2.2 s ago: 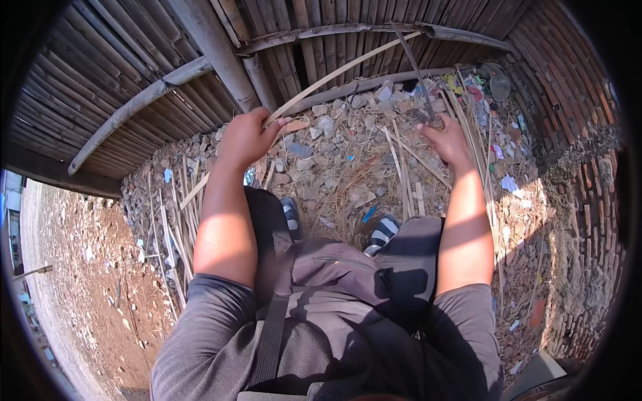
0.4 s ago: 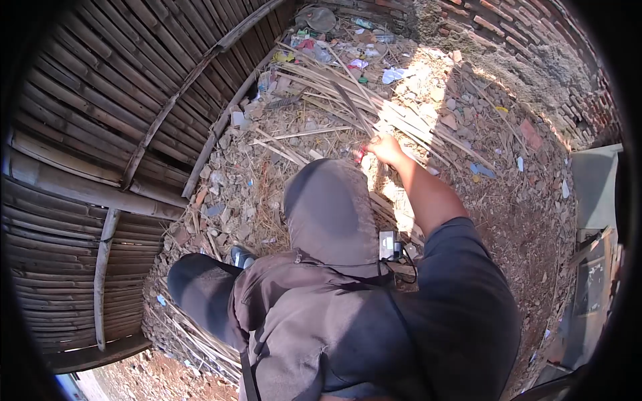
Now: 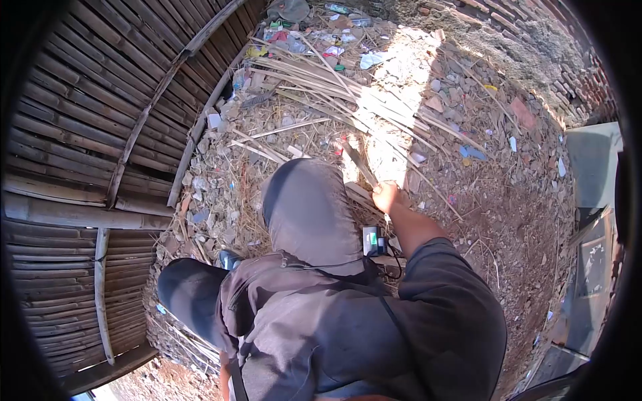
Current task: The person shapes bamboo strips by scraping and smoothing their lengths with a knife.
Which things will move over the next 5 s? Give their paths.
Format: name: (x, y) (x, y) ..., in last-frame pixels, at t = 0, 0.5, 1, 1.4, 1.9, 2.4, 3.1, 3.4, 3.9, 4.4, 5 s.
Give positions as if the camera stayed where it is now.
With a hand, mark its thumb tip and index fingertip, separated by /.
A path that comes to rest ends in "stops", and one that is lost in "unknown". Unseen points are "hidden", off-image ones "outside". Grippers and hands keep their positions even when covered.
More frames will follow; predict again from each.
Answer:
long dark knife: (360, 164) (366, 124) (385, 126) (408, 125) (348, 78) (258, 91) (161, 183) (164, 166) (169, 187) (173, 175) (176, 194)
thin bamboo strip: hidden hidden hidden hidden (215, 141) (171, 254) (159, 200) (158, 202) (165, 222) (167, 222) (170, 223)
left hand: (249, 316)/(254, 317) (239, 333)/(245, 334) (215, 331)/(220, 334) (159, 289)/(161, 289) (162, 235)/(131, 216) (157, 264)/(154, 256) (157, 217)/(157, 225) (160, 214)/(160, 223) (170, 227)/(165, 234) (173, 220)/(168, 228) (176, 225)/(171, 232)
right hand: (374, 191)/(378, 188) (384, 152)/(387, 146) (394, 151)/(397, 144) (409, 162)/(413, 156) (392, 172)/(394, 155) (331, 160)/(320, 132) (196, 185)/(196, 166) (200, 175)/(198, 161) (206, 190)/(204, 174) (208, 184)/(208, 167) (210, 193)/(207, 171)

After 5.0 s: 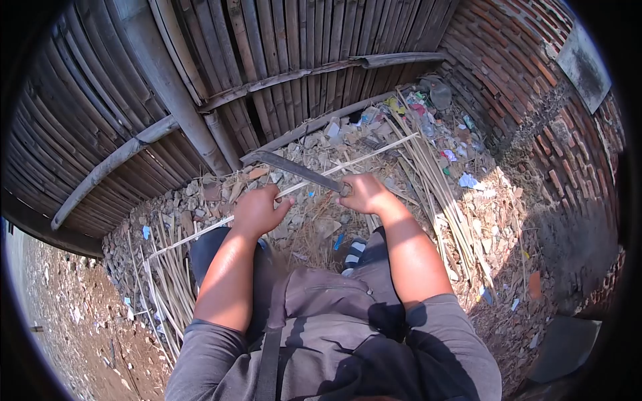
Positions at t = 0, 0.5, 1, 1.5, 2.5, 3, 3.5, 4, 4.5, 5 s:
long dark knife: (301, 171) (303, 162) (322, 139) (336, 130) (353, 116) (319, 144) (302, 168) (343, 129) (379, 112) (327, 137)
thin bamboo strip: (284, 192) (287, 189) (294, 176) (289, 176) (281, 177) (284, 180) (290, 181) (290, 177) (283, 177) (281, 178)
left hand: (292, 200)/(273, 200) (292, 199)/(273, 199) (292, 192)/(274, 194) (285, 192)/(268, 193) (280, 191)/(262, 194) (283, 196)/(264, 198) (285, 195)/(266, 196) (286, 193)/(267, 193) (280, 192)/(260, 193) (281, 194)/(262, 196)
right hand: (339, 201)/(345, 180) (340, 195)/(346, 179) (351, 181)/(357, 167) (354, 176)/(359, 164) (361, 168)/(370, 154) (346, 185)/(353, 168) (342, 198)/(348, 183) (361, 178)/(370, 165) (374, 163)/(386, 155) (350, 178)/(357, 164)

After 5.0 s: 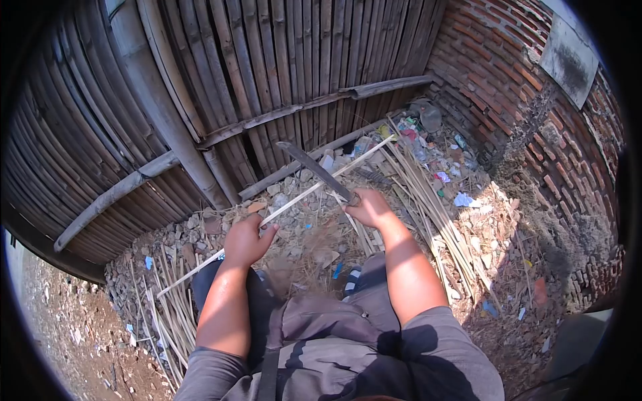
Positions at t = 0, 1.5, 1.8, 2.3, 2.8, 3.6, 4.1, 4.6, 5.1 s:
long dark knife: (319, 171) (304, 193) (321, 178) (314, 185) (315, 186) (330, 169) (310, 183) (296, 199) (340, 156)
thin bamboo strip: (277, 213) (276, 225) (276, 224) (276, 226) (277, 227) (278, 228) (277, 225) stops
left hand: (277, 227)/(260, 229) (283, 234)/(265, 231) stops
right hand: (342, 209)/(349, 195) (338, 224)/(341, 207) (345, 214)/(351, 199) (342, 220)/(348, 205) (342, 221)/(348, 206) (349, 208)/(357, 195) (339, 216)/(344, 201) (335, 224)/(336, 208) (351, 201)/(361, 188)

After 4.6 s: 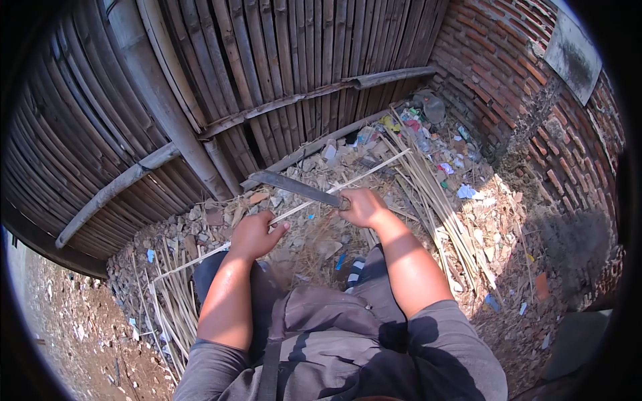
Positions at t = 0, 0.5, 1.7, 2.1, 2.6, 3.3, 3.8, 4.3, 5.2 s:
long dark knife: (299, 188) (343, 145) (321, 166) (310, 179) (306, 182) (308, 191) (304, 195) (305, 194) (321, 161)
left hand: (288, 227)/(270, 224) (288, 225)/(269, 223) (288, 227)/(270, 222) (286, 229)/(268, 225) (287, 231)/(270, 227) (287, 233)/(270, 227) (285, 230)/(272, 228) (284, 227)/(274, 226) (277, 216)/(268, 217)
right hand: (338, 215)/(339, 198) (355, 191)/(364, 178) (344, 204)/(350, 191) (341, 211)/(344, 196) (339, 214)/(344, 199) (338, 218)/(342, 204) (336, 222)/(340, 206) (340, 220)/(343, 204) (340, 202)/(347, 192)

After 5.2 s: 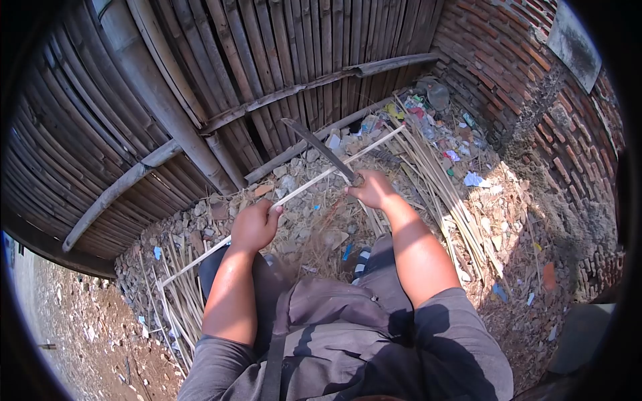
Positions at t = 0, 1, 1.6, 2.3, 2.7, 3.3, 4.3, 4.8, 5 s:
long dark knife: (324, 150) (308, 169) (330, 145) (311, 165) (310, 164) (339, 136) (335, 140) (326, 147) (308, 167)

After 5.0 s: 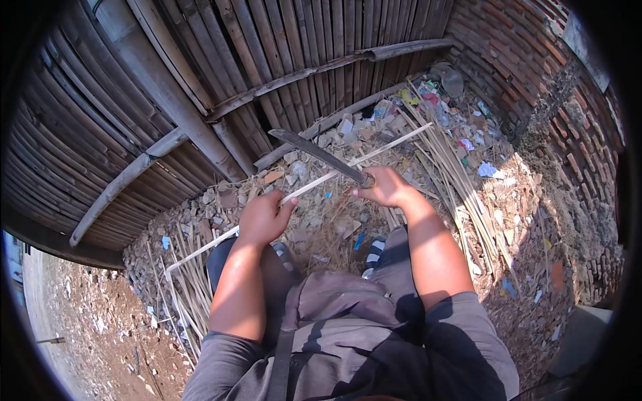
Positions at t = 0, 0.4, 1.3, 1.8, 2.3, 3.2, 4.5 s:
long dark knife: (320, 154) (312, 160) (320, 159) (312, 165) (315, 164) (340, 133) (319, 156)
left hand: (296, 199)/(280, 206) (298, 196)/(281, 204) (306, 207)/(283, 206) (307, 210)/(285, 208) (308, 210)/(285, 208) (303, 210)/(282, 205) (299, 209)/(278, 205)

